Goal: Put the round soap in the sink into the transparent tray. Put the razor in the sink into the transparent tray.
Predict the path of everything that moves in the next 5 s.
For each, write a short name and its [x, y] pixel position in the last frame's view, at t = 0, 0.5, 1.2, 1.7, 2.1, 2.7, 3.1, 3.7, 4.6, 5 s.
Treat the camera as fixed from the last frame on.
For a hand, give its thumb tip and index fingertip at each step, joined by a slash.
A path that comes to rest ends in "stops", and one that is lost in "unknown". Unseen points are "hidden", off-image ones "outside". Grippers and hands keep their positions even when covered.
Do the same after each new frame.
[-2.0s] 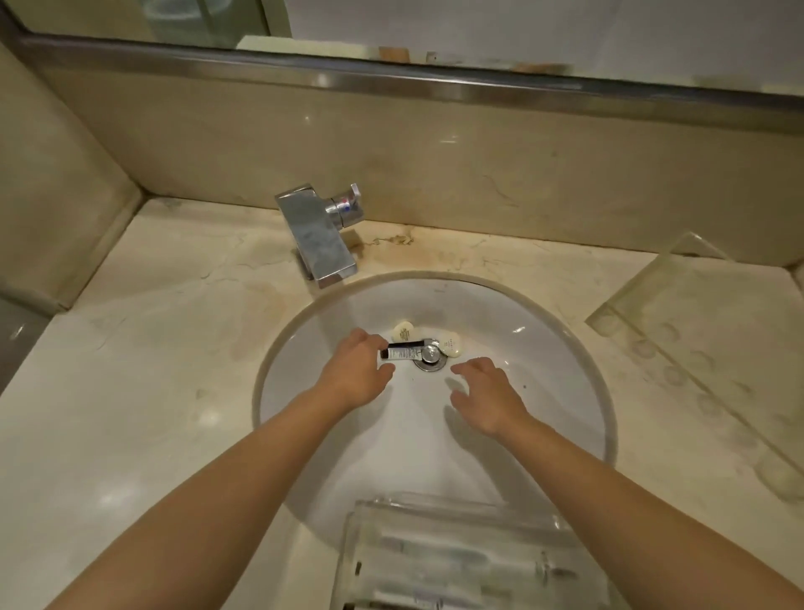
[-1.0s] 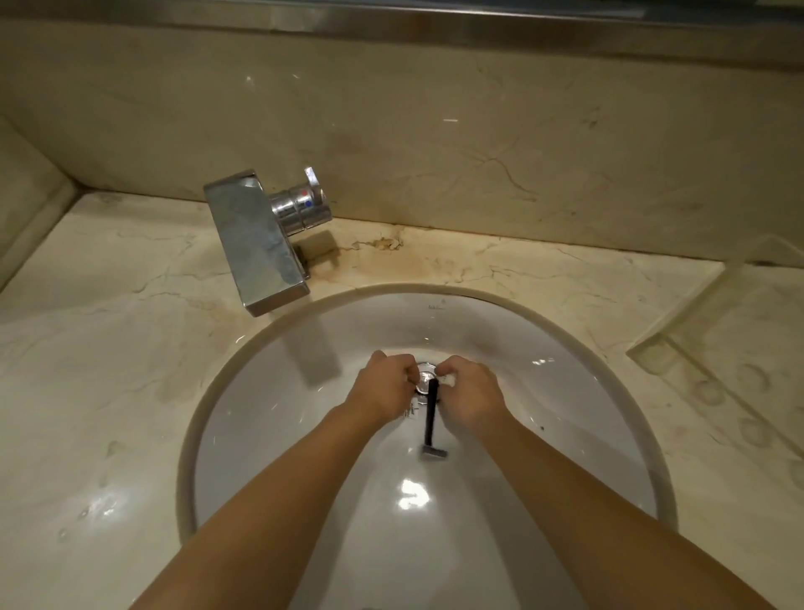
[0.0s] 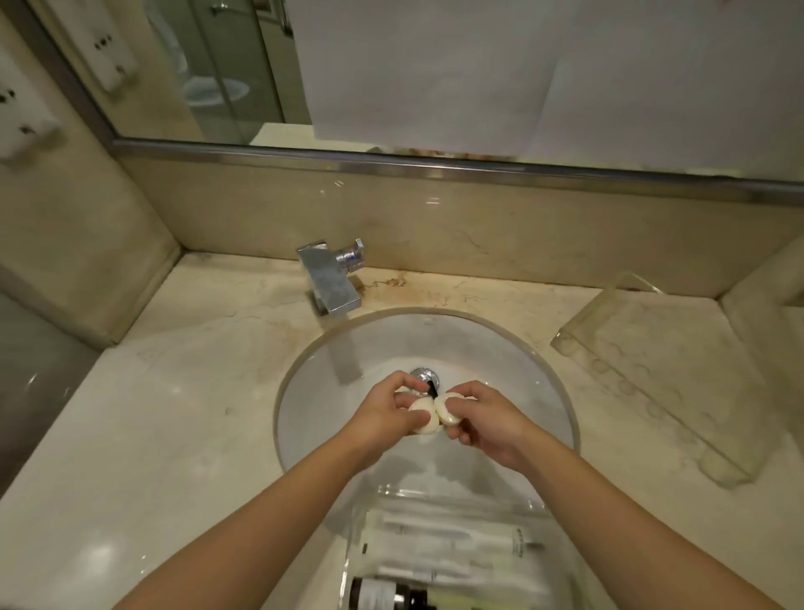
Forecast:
round white soap: [425, 415] [404, 541] outside stops
round white soap: [450, 407] [442, 532] outside outside outside stops
dark disposable razor: [432, 389] [432, 389] [432, 389] [432, 389] [432, 389] [432, 389] [432, 389] [432, 389] [440, 405] [449, 413]
left hand: [425, 419]/[426, 395] [402, 546]/[425, 516] outside outside [386, 601]/[388, 561] outside/[382, 576] [385, 609]/[384, 580] [380, 492]/[385, 474] [390, 420]/[402, 410] [392, 401]/[395, 399]
right hand: [447, 410]/[442, 401] [434, 532]/[426, 517] outside outside outside/[476, 604] outside/[487, 602] outside/[490, 601] [449, 609]/[452, 574] [451, 444]/[446, 441] [471, 430]/[461, 425]

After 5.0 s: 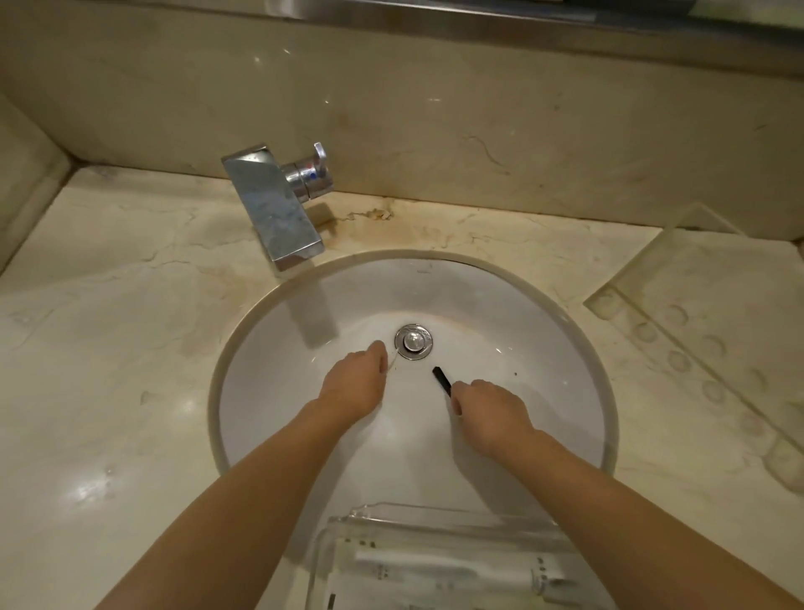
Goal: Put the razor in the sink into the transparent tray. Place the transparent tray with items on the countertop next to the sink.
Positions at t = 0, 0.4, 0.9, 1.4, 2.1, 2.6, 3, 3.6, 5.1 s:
round white soap: outside outside outside outside outside outside outside outside [545, 443]
round white soap: outside outside outside outside outside outside outside outside [585, 483]
dark disposable razor: [445, 382] [461, 378] [516, 465] [552, 597] outside outside outside outside [680, 554]
small white tube with black cap: [398, 366] [404, 373] [462, 456] outside outside outside outside outside [634, 503]
small dark bottle with white label: outside outside outside outside outside outside outside outside [555, 406]
small dark bottle with white label: hidden hidden outside outside outside outside outside outside [639, 476]
transparent tray with toiletries: [459, 576] [459, 576] [459, 576] [459, 576] [459, 576] [459, 576] [459, 576] [459, 576] [582, 446]
left hand: [374, 371]/[378, 368] [407, 386]/[406, 378] [464, 470]/[479, 471] outside outside outside outside outside [560, 374]/[559, 395]
right hand: [473, 409]/[459, 400] [476, 392]/[466, 380] [530, 475]/[523, 465] [563, 607]/[562, 607] outside outside outside outside [770, 514]/[741, 523]

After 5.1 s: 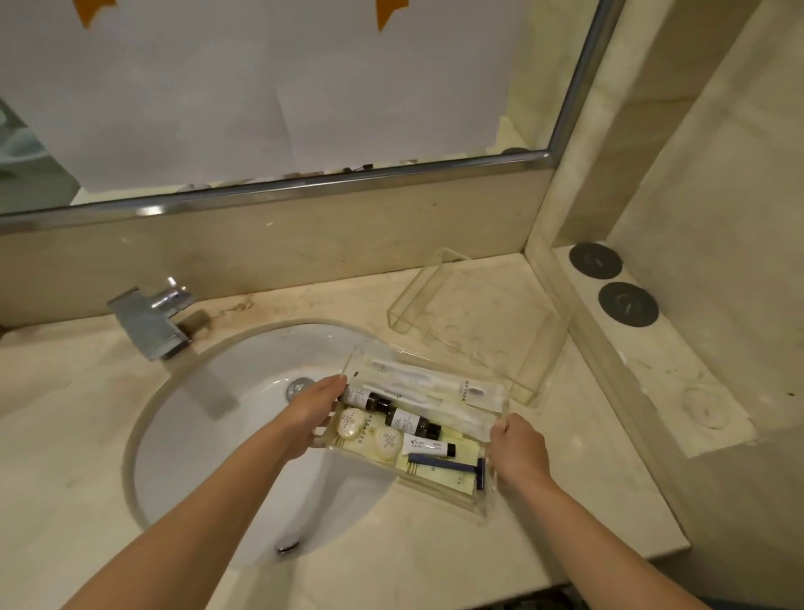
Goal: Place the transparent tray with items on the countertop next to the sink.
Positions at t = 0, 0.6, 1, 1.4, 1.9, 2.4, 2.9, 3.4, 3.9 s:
round white soap: [353, 423] [379, 366] [378, 369] [382, 368] [400, 343] [411, 329] [412, 325] [421, 325] [440, 308]
round white soap: [388, 441] [405, 393] [404, 399] [411, 394] [426, 368] [441, 352] [444, 349] [454, 336] [473, 309]
dark disposable razor: [447, 465] [453, 431] [452, 435] [461, 427] [471, 400] [487, 378] [494, 372] [513, 342] [524, 301]
small white tube with black cap: [428, 447] [438, 411] [437, 416] [444, 409] [458, 385] [473, 364] [478, 359] [493, 337] [503, 301]
small dark bottle with white label: [364, 399] [399, 345] [398, 350] [403, 348] [419, 326] [431, 312] [434, 309] [440, 304] [453, 283]
small dark bottle with white label: [412, 424] [433, 382] [434, 386] [440, 381] [454, 355] [469, 337] [473, 331] [482, 314] [492, 282]
transparent tray with toiletries: [415, 425] [437, 389] [437, 395] [442, 387] [456, 360] [470, 339] [474, 333] [476, 315] [483, 287]
clear acrylic tray holder: [480, 321] [480, 321] [480, 321] [480, 321] [480, 321] [480, 321] [479, 317] [475, 305] [479, 283]
left hand: [345, 375]/[357, 389] [376, 336]/[380, 337] [373, 354]/[372, 355] [377, 358]/[374, 357] [395, 341]/[393, 337] [400, 338]/[387, 315] [412, 335]/[388, 319] [427, 345]/[406, 331] [448, 313]/[440, 313]
right hand: [504, 424]/[497, 437] [511, 415]/[504, 425] [514, 415]/[505, 429] [512, 411]/[502, 420] [501, 397]/[486, 417] [517, 380]/[506, 390] [518, 381]/[527, 386] [533, 350]/[540, 350] [525, 320]/[530, 315]

